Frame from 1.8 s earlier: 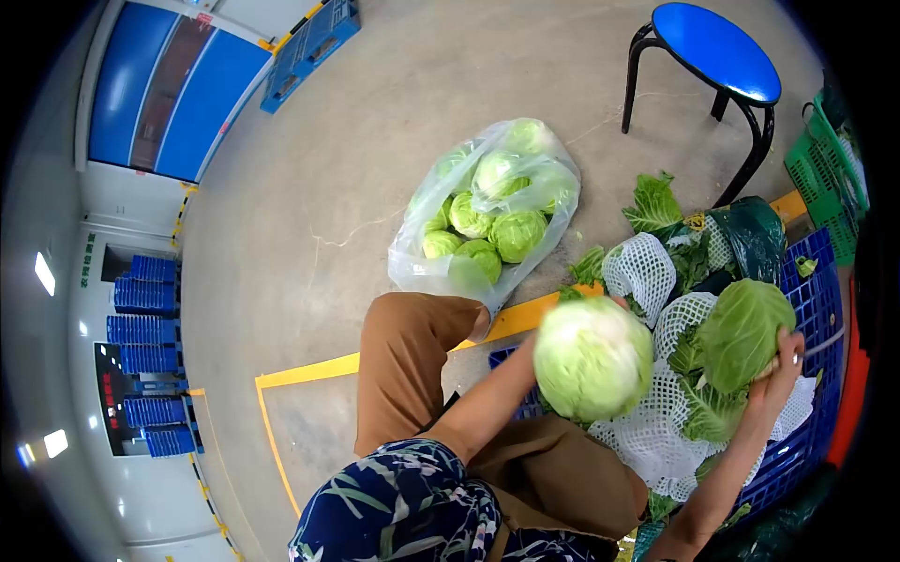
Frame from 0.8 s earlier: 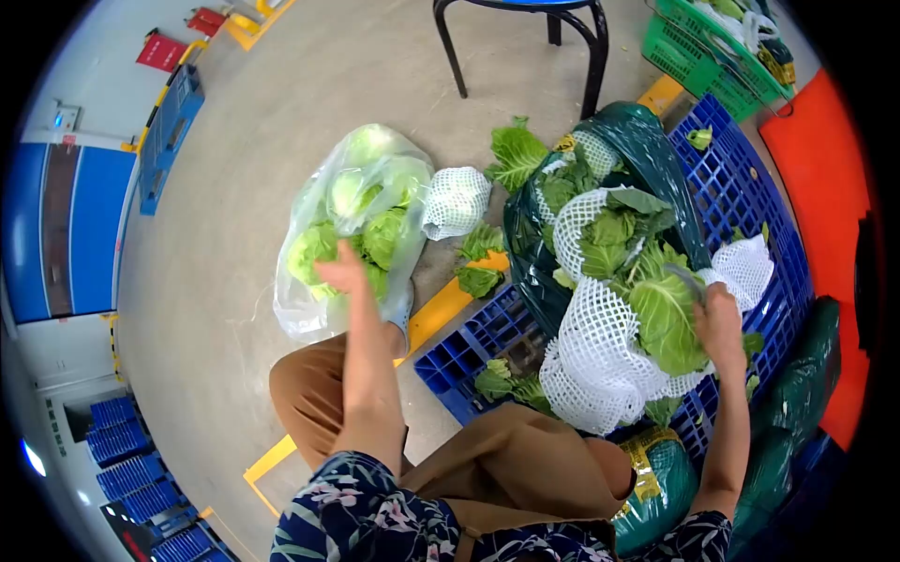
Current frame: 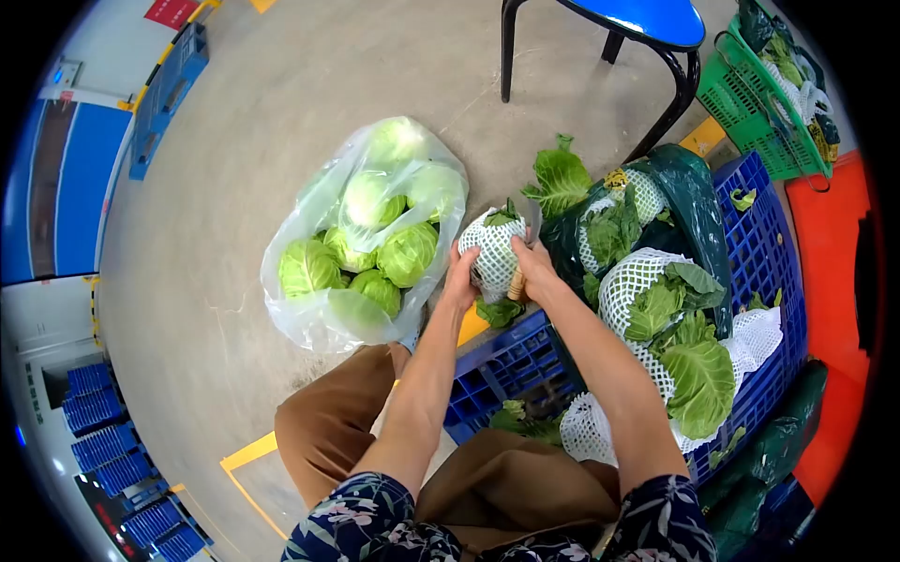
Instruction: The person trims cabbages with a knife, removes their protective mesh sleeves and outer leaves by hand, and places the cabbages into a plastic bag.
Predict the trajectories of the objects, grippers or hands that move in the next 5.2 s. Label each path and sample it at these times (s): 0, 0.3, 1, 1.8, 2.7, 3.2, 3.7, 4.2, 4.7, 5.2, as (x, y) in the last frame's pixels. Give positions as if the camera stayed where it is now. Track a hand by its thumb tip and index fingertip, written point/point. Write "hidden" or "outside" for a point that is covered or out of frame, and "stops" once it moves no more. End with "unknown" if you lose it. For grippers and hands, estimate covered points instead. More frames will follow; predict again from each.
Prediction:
green cabbage: (494, 250) (601, 289) (685, 390) (699, 385) (654, 415) (668, 407) (672, 392) (667, 393) (644, 420) (628, 431)
curved knife with wooden handle: (526, 260) (651, 312) (708, 417) (709, 404) (683, 330) (675, 364) (664, 400) (659, 413) (684, 435) (713, 461)
white foam mesh sleeve: (494, 253) (589, 289) (676, 412) (673, 410) (681, 330) (723, 403) stops
left hand: (477, 247)/(465, 237) (575, 328)/(543, 240) (649, 365)/(654, 352) (711, 392)/(701, 332) (629, 436)/(643, 378) (650, 437)/(660, 358) (653, 423)/(661, 348) (657, 424)/(649, 355) (633, 441)/(637, 373) (614, 373)/(642, 397)
right hand: (513, 235)/(516, 233) (648, 291)/(645, 273) (709, 402)/(719, 388) (702, 405)/(703, 402) (673, 344)/(680, 341) (665, 435)/(676, 431) (661, 427)/(667, 423) (661, 425)/(666, 423) (668, 413)/(675, 406) (698, 469)/(695, 467)

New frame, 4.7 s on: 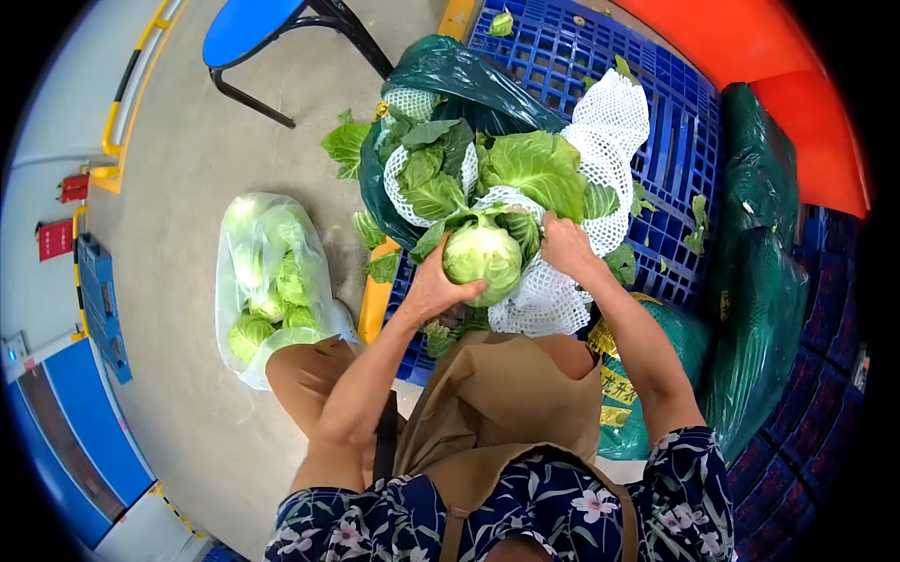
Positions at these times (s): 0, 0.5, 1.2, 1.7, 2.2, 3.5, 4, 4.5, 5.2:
green cabbage: (482, 263) (467, 281) (512, 283) (563, 236) (588, 163) (601, 250) (590, 260) (651, 287) (326, 296)
curved knife with wooden handle: (564, 245) (593, 245) (590, 273) (588, 288) (600, 238) hidden (640, 209) (672, 210) (384, 272)
large cabbage leaf: hidden hidden hidden hidden (588, 159) (610, 259) (645, 149) (520, 198) (526, 185)
clear plastic bag of cabbages: (273, 288) (273, 288) (273, 288) (273, 288) (273, 288) (273, 288) (273, 288) (273, 288) (234, 286)
left hand: (486, 286)/(457, 232) (404, 249)/(470, 247) (447, 255)/(500, 248) (538, 190)/(544, 208) (563, 245)/(595, 181) (577, 175)/(561, 124) (692, 156)/(664, 155) (519, 167)/(481, 175) (181, 256)/(183, 249)
right hand: (550, 239)/(553, 229) (574, 265)/(582, 265) (564, 285)/(577, 292) (605, 212)/(564, 199) (635, 180)/(596, 153) (615, 246)/(591, 222) (636, 245)/(591, 210) (646, 228)/(586, 231) (325, 253)/(319, 272)

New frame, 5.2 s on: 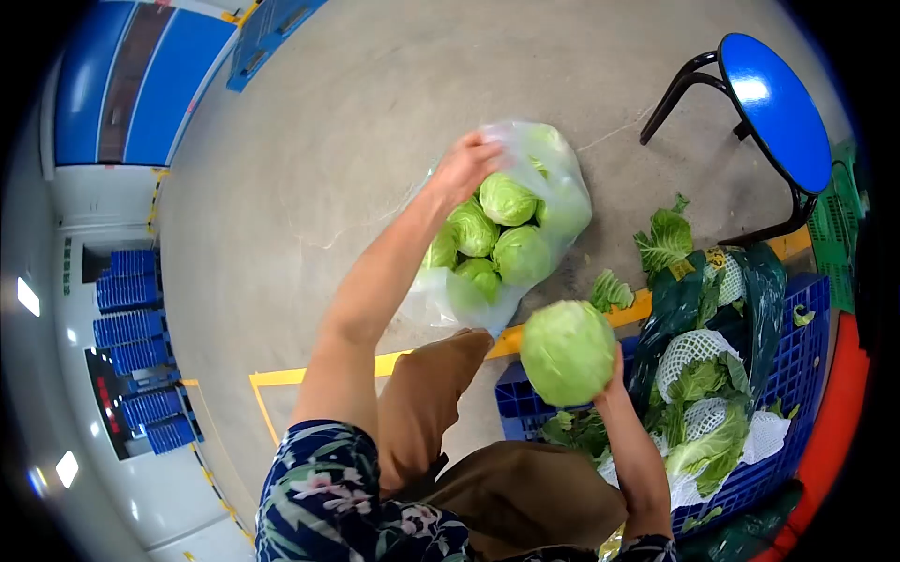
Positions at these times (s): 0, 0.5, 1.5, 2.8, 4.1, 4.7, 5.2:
green cabbage: (699, 374) (699, 374) (701, 380) (684, 376) (661, 379) stops
curved knife with wooden handle: (647, 442) (547, 323) (711, 401) (689, 430) (721, 370) (674, 402) (679, 414)
white foam mesh sleeve: (692, 354) (692, 354) (723, 367) (711, 364) (699, 342) (691, 333) (691, 333)
clear plastic bag of cabbages: (499, 225) (489, 190) (505, 214) stops
left hand: (497, 142)/(504, 135) (564, 202)/(552, 206) (714, 370)/(720, 358) (717, 343)/(712, 334) (639, 399)/(670, 351) (644, 411)/(682, 357) (646, 414)/(678, 358)
right hand: (611, 336)/(581, 326) (556, 298)/(549, 279) (707, 386)/(712, 385) (688, 415)/(695, 411) (711, 367)/(705, 375) (651, 420)/(660, 417) (636, 417)/(647, 407)

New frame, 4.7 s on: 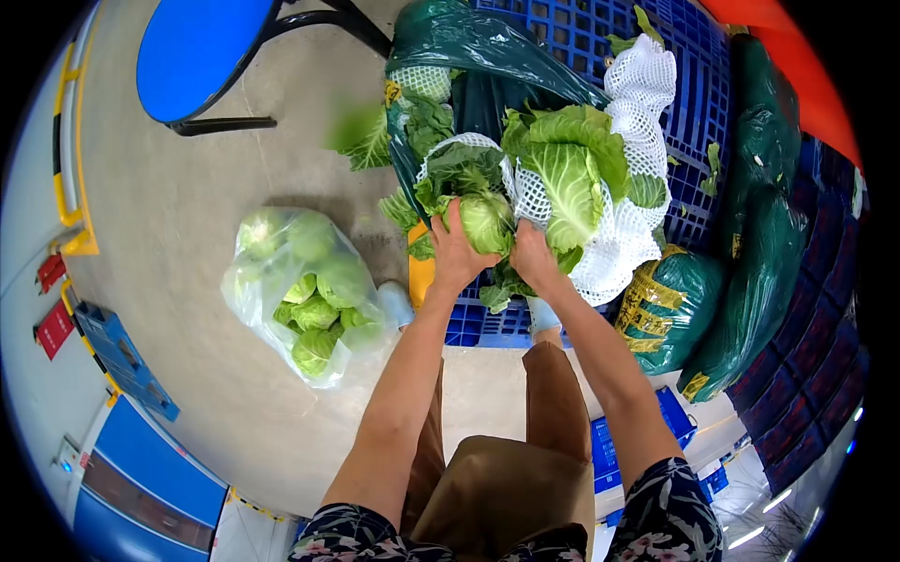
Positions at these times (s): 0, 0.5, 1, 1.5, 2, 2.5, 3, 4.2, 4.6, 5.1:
green cabbage: (481, 223) (487, 217) (473, 230) (513, 226) (521, 253) (512, 250) (432, 244) (411, 321) (322, 333) (312, 318)
curved knife with wooden handle: (515, 208) (526, 211) (539, 215) (570, 224) (583, 263) (588, 206) (594, 184) (408, 301) (461, 261) (469, 121)
white foam mesh sleeve: (461, 149) (461, 149) (461, 149) (461, 149) (461, 149) (461, 149) (461, 149) (461, 149) (443, 191) (459, 190)
left hand: (495, 258)/(456, 198) (503, 253)/(459, 197) (472, 252)/(436, 209) (509, 280)/(477, 189) (508, 285)/(489, 210) (485, 268)/(490, 228) (381, 250)/(416, 214) (361, 349)/(393, 294) (304, 366)/(321, 335) (308, 345)/(316, 339)
right hand: (517, 244)/(521, 230) (524, 237)/(521, 220) (518, 250)/(530, 232) (564, 262)/(571, 240) (559, 284)/(546, 225) (573, 213)/(569, 196) (578, 203)/(591, 176) (403, 331)/(407, 307) (433, 265)/(443, 253) (444, 122)/(448, 114)

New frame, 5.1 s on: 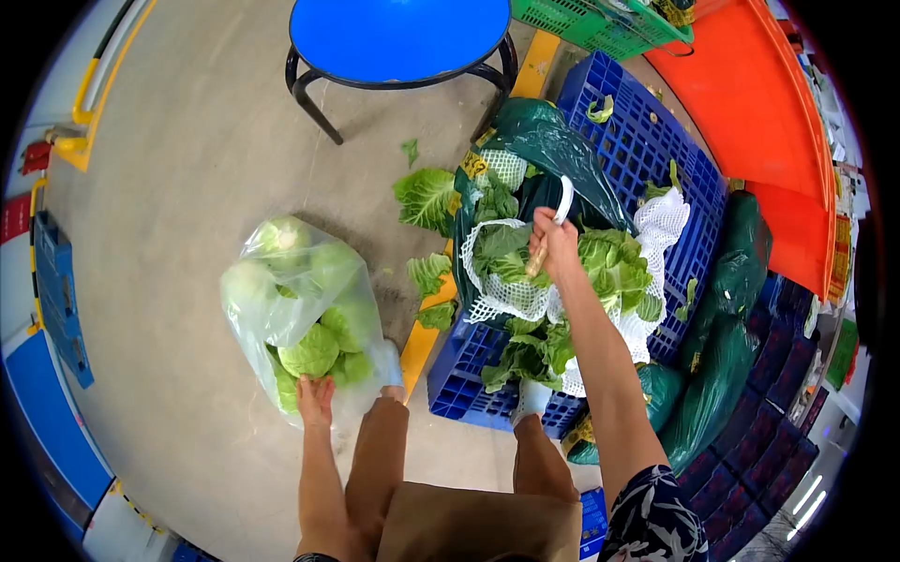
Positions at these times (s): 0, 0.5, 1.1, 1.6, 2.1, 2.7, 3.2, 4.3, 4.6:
green cabbage: (501, 170) (501, 170) (496, 165) (545, 223) (603, 259) (576, 255) (585, 253) (580, 291) (582, 280)
curved knife with wooden handle: (554, 222) (536, 142) (520, 159) (568, 271) (633, 263) (561, 332) hidden (608, 253) (606, 259)
white foam mesh sleeve: (506, 274) (498, 323) stops
white foam mesh sleeve: (502, 167) (502, 167) (496, 160) (537, 223) (593, 258) (572, 255) (575, 269) (578, 277) (575, 259)
left hand: (301, 376)/(304, 372) (491, 181)/(489, 177) (490, 183)/(487, 162) (509, 219)/(504, 202) (588, 240)/(580, 230) (568, 226)/(563, 222) (546, 246)/(545, 234) (563, 313)/(566, 278) (567, 301)/(579, 255)
right hand: (536, 215)/(537, 210) (528, 152)/(529, 155) (515, 174)/(507, 157) (560, 278)/(562, 244) (621, 267)/(628, 249) (562, 331)/(559, 326) (612, 256)/(619, 246) (602, 258)/(607, 253) (590, 283)/(604, 267)

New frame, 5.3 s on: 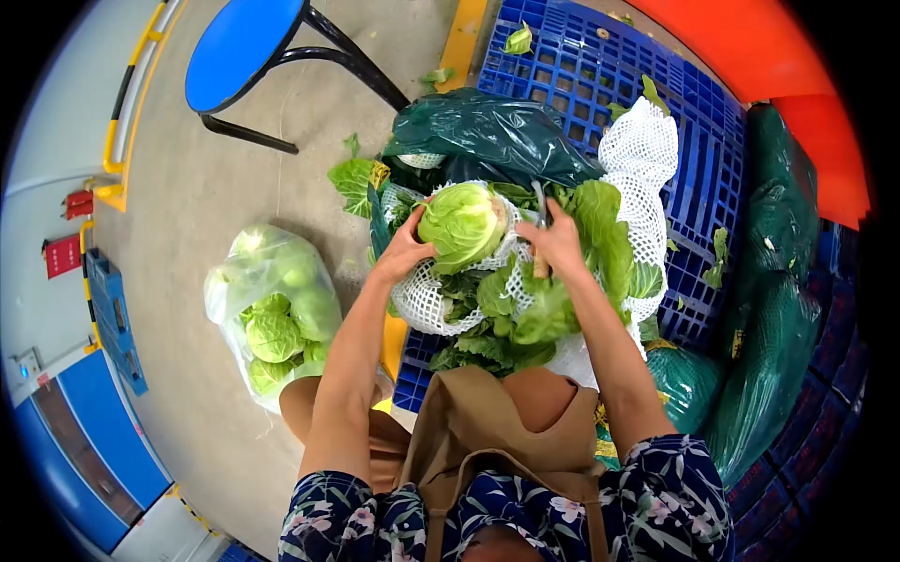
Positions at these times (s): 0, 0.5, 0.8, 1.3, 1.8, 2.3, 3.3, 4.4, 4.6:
green cabbage: (463, 225) (491, 226) (491, 221) (491, 220) (485, 218) (489, 218) (430, 263) (476, 253) (474, 257)
curved knife with wooden handle: (540, 225) (534, 251) (523, 235) (533, 213) (535, 224) (531, 221) (490, 210) (509, 233) (510, 249)
white foam mesh sleeve: (495, 250) (460, 196) stops
left hand: (445, 251)/(435, 202) (488, 247)/(483, 189) (495, 239)/(482, 183) (485, 231)/(483, 189) (490, 238)/(471, 189) (487, 250)/(472, 187) (373, 220)/(425, 217) (486, 271)/(446, 237) (488, 283)/(450, 236)
right hand: (524, 225)/(540, 211) (530, 256)/(540, 249) (523, 257)/(534, 251) (526, 238)/(531, 231) (513, 235)/(525, 236) (511, 247)/(515, 237) (466, 250)/(471, 230) (524, 260)/(523, 252) (522, 274)/(523, 270)

